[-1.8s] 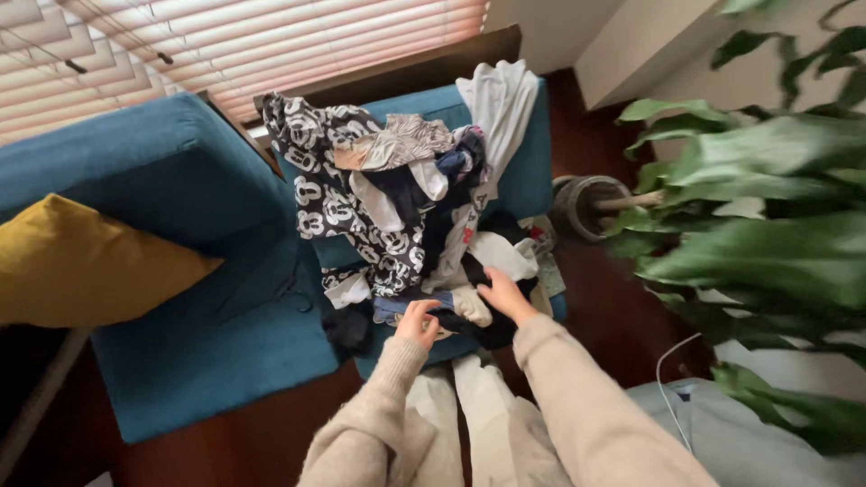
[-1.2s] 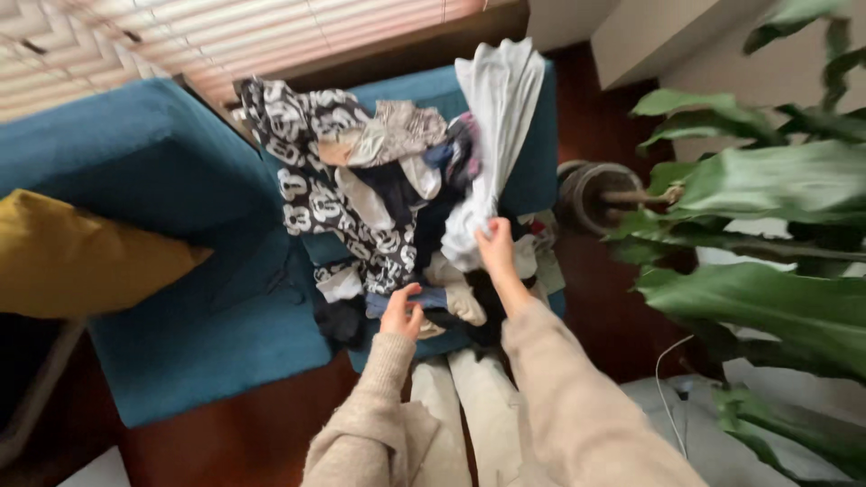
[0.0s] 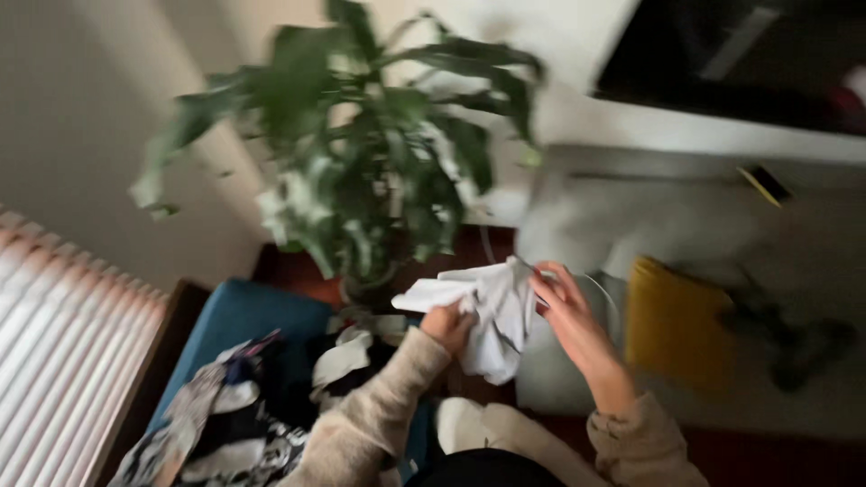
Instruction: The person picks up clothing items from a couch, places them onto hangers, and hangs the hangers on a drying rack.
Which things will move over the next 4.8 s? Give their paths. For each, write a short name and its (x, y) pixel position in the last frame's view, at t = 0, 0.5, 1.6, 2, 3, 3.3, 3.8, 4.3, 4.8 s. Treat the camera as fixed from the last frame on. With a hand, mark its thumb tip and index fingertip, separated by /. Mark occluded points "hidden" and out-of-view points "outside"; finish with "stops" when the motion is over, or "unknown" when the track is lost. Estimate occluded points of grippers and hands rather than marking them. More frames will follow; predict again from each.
white I love NY T-shirt: (490, 314) (607, 370) outside (828, 398) (815, 399) (841, 391) (841, 341) (839, 289) (748, 303)
left hand: (482, 315)/(472, 309) (572, 301)/(558, 319) (727, 229)/(713, 231) outside (706, 310)/(719, 304) (730, 309)/(732, 301) (746, 262)/(758, 258) (748, 243)/(751, 239) (739, 290)/(734, 288)
right hand: (527, 285)/(534, 270) (659, 348)/(663, 328) outside outside outside outside outside outside (818, 308)/(806, 306)

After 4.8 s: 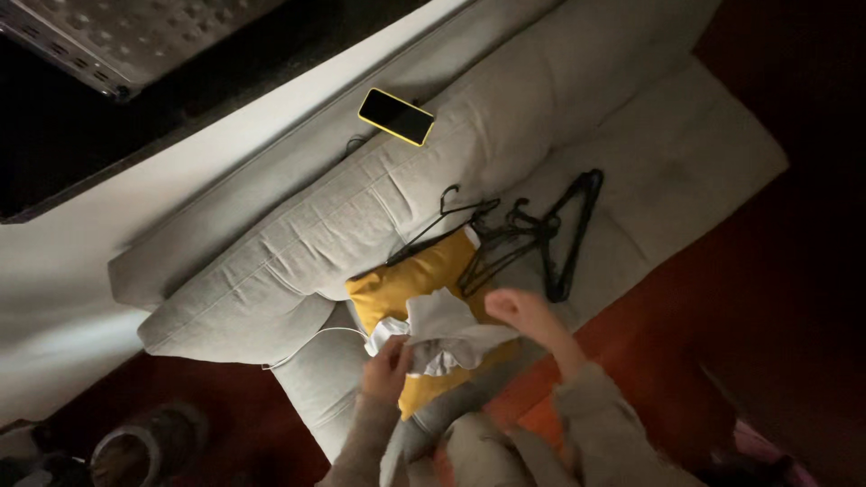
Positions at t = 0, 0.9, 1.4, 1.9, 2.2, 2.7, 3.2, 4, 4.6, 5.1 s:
white I love NY T-shirt: (436, 334) (432, 309) (436, 318) (433, 417) outside outside outside outside outside outside
black plastic hanger: (444, 223) (439, 223) (518, 229) (566, 459) outside outside outside outside outside outside
left hand: (408, 349)/(408, 339) (405, 317)/(405, 306) (417, 325)/(415, 317) (436, 425)/(440, 414) outside outside outside outside outside outside
right hand: (490, 312)/(485, 304) (432, 209)/(441, 198) (525, 202)/(530, 203) (598, 445)/(617, 476) outside outside unknown

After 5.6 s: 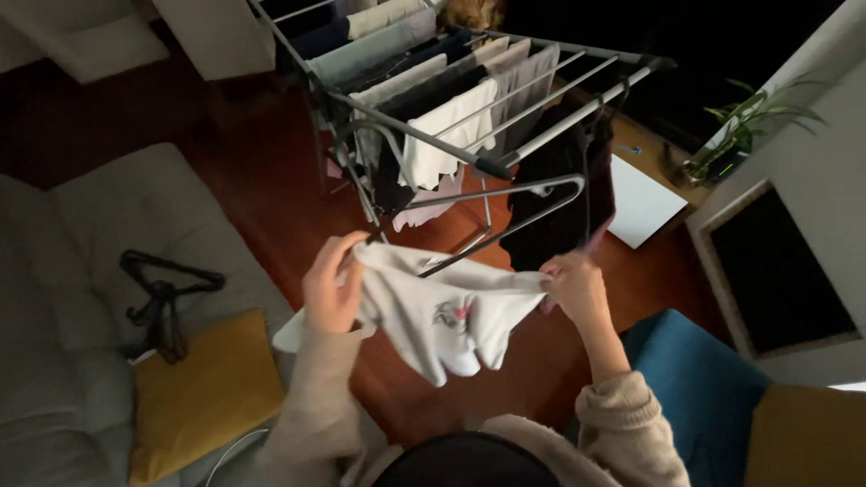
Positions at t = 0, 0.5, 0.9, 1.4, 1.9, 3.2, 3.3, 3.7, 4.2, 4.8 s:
white I love NY T-shirt: (453, 311) (440, 327) (450, 322) (445, 324) (455, 331) (461, 326) (464, 323) (464, 311) (461, 319) (443, 344)
black plastic hanger: (467, 216) (453, 263) (467, 268) (454, 275) (452, 271) (457, 260) (473, 257) (492, 253) (459, 269) (442, 288)
left hand: (358, 258)/(369, 238) (362, 283)/(373, 269) (382, 286)/(397, 271) (377, 285)/(396, 272) (361, 279)/(374, 274) (371, 259)/(374, 249) (344, 251)/(349, 234) (327, 259)/(327, 252) (387, 267)/(393, 253) (388, 273)/(399, 265)
right hand: (541, 286)/(543, 271) (551, 253)/(541, 258) (544, 255)/(544, 260) (518, 271)/(519, 261) (512, 282)/(519, 271) (521, 277)/(529, 268) (534, 274)/(542, 265) (551, 272)/(559, 267) (522, 280)/(529, 283) (487, 301)/(486, 287)

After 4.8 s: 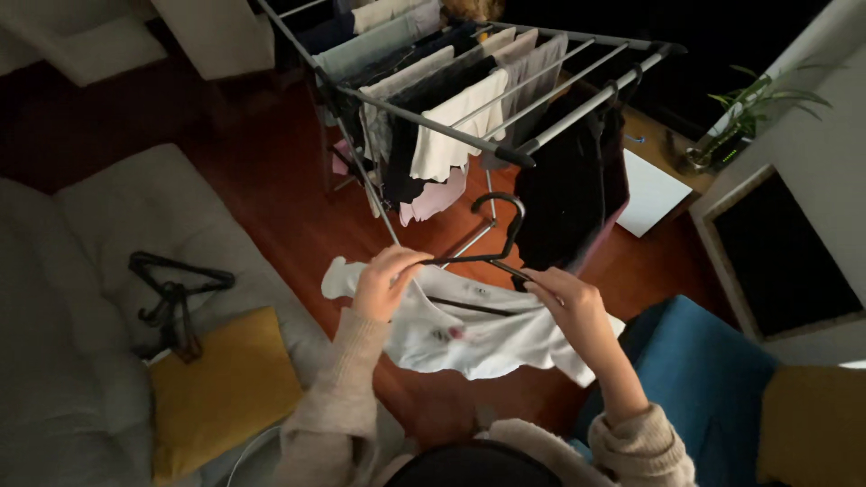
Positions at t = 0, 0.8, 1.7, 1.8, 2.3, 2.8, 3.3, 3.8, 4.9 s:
white I love NY T-shirt: (474, 331) (564, 312) (558, 217) (557, 215) (551, 197) (551, 197) (551, 197) (551, 197) hidden
black plastic hanger: (484, 273) (609, 230) (589, 141) (589, 141) (590, 135) (590, 135) hidden hidden hidden
left hand: (420, 262)/(431, 254) (492, 229)/(509, 208) (535, 175)/(547, 143) (535, 174)/(547, 145) (532, 174)/(544, 147) (534, 173)/(545, 146) (449, 276)/(445, 257) (409, 385)/(399, 373) outside
right hand: (524, 285)/(522, 272) (632, 260)/(631, 246) (585, 180)/(584, 166) (587, 175)/(586, 164) (607, 175)/(600, 155) (612, 153)/(607, 148) (536, 243)/(523, 241) (442, 311)/(432, 312) (568, 476)/(565, 481)

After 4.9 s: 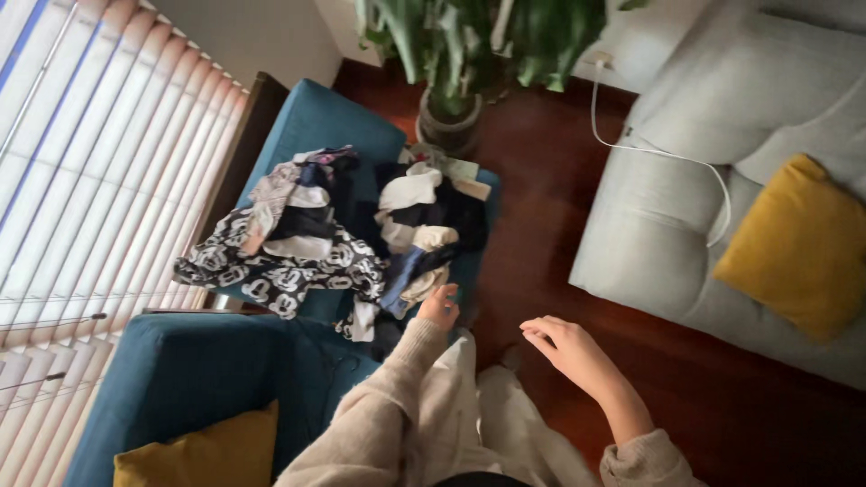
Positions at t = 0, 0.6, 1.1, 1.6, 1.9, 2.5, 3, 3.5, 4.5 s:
cream printed top: (409, 193) (409, 193) (418, 193) (413, 190) (441, 183) (582, 226) (788, 297) outside outside
left hand: (454, 306)/(458, 287) (430, 246)/(421, 223) (420, 225)/(407, 199) (402, 213)/(404, 202) (451, 220)/(457, 215) (524, 271)/(522, 243) (664, 252)/(671, 239) outside outside
right hand: (528, 339)/(522, 332) (459, 253)/(456, 248) (460, 257)/(458, 253) (464, 258)/(463, 253) (454, 257)/(472, 238) (578, 232)/(599, 210) outside outside outside

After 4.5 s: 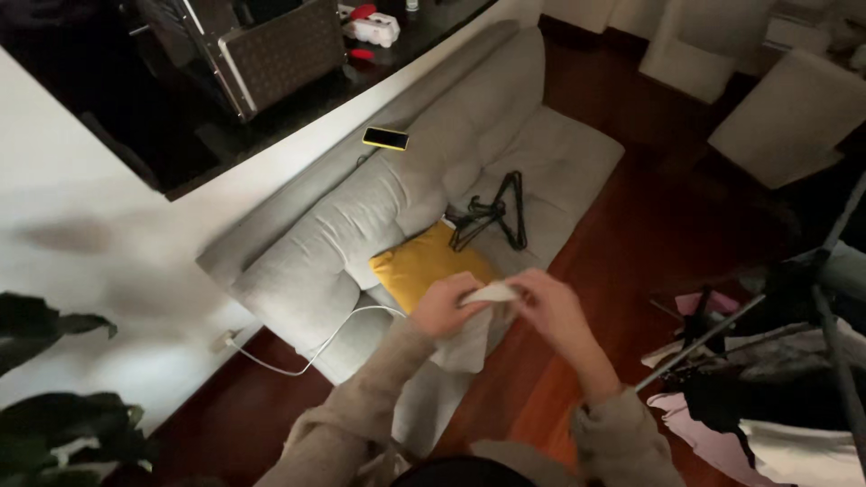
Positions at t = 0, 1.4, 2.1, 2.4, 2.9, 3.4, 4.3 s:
cream printed top: (474, 322) (485, 343) (491, 351) (480, 356) (433, 332) (468, 272) (470, 250)
left hand: (493, 303)/(489, 295) (500, 300)/(518, 276) (499, 341)/(503, 315) (459, 319)/(466, 310) (376, 264)/(393, 259) (384, 242)/(389, 228) (454, 273)/(451, 271)
right hand: (506, 306)/(504, 287) (538, 317)/(542, 282) (506, 325)/(505, 321) (530, 321)/(526, 315) (579, 344)/(578, 332) (594, 269)/(589, 261) (496, 251)/(493, 257)

